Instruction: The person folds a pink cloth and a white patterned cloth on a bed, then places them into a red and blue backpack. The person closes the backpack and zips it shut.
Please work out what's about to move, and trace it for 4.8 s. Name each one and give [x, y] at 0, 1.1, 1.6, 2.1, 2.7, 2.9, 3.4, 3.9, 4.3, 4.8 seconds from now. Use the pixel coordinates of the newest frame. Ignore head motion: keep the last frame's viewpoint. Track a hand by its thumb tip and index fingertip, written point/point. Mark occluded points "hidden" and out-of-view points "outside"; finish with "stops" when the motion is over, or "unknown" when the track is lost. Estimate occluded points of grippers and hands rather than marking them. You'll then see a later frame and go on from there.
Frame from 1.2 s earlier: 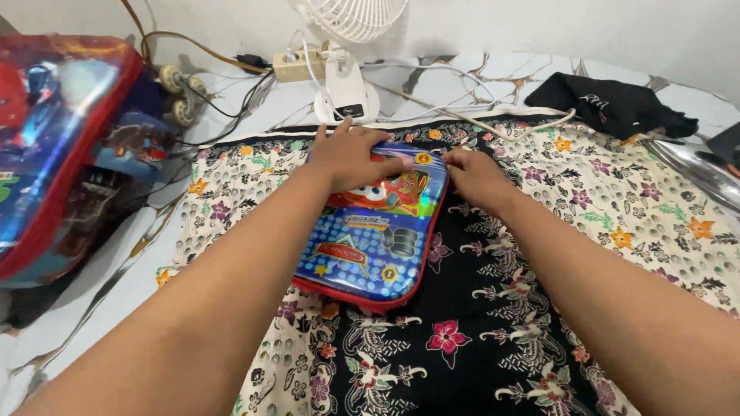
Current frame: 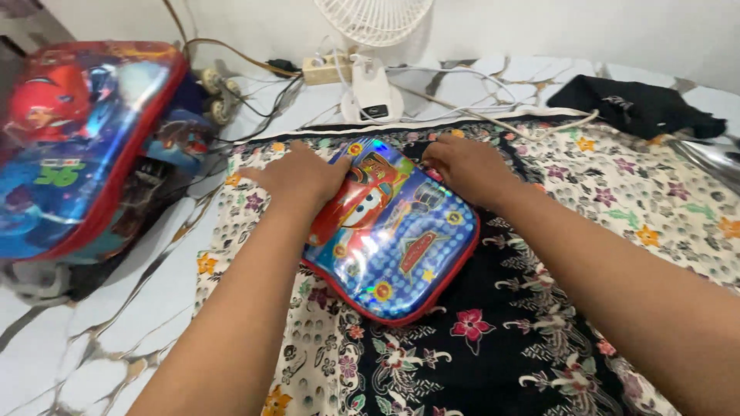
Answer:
small red and blue Cars lunch bag: [385, 229] [377, 245] [374, 234] [368, 241] [377, 231] [374, 229] [369, 228] [372, 233] [367, 207] [374, 225]
left hand: [351, 162]/[299, 151] [408, 201]/[383, 153] [381, 322]/[385, 221] [387, 317]/[386, 221] [323, 219]/[320, 210] [324, 235]/[315, 221] [323, 238]/[284, 241] [387, 287]/[333, 198] [373, 266]/[337, 206] [346, 271]/[336, 217]
right hand: [430, 163]/[429, 160] [487, 251]/[493, 254] [460, 182]/[469, 185] [478, 287]/[485, 290] [476, 278]/[483, 280] [457, 288]/[466, 291] [316, 341]/[333, 343] [410, 267]/[412, 266] [480, 218]/[473, 212] [464, 161]/[459, 136]

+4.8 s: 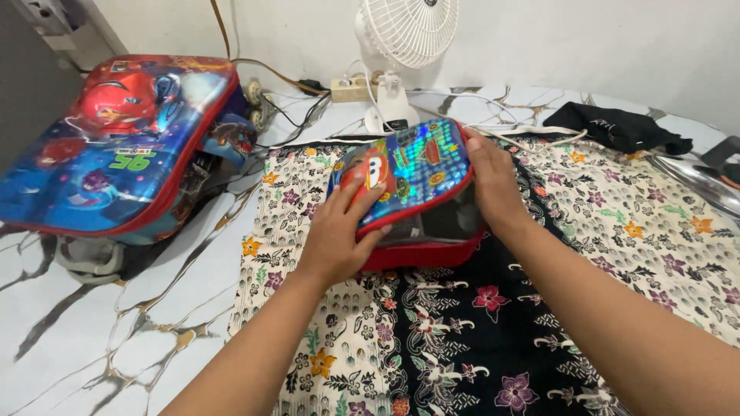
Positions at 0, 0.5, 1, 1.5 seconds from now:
small red and blue Cars lunch bag: [407, 196] [336, 201] [324, 193] [269, 190]
left hand: [387, 230]/[380, 187] [232, 215]/[252, 206] [227, 190]/[240, 199] [199, 216]/[209, 228]
right hand: [478, 146]/[471, 131] [447, 228]/[444, 192] [442, 231]/[441, 197] [375, 199]/[375, 178]

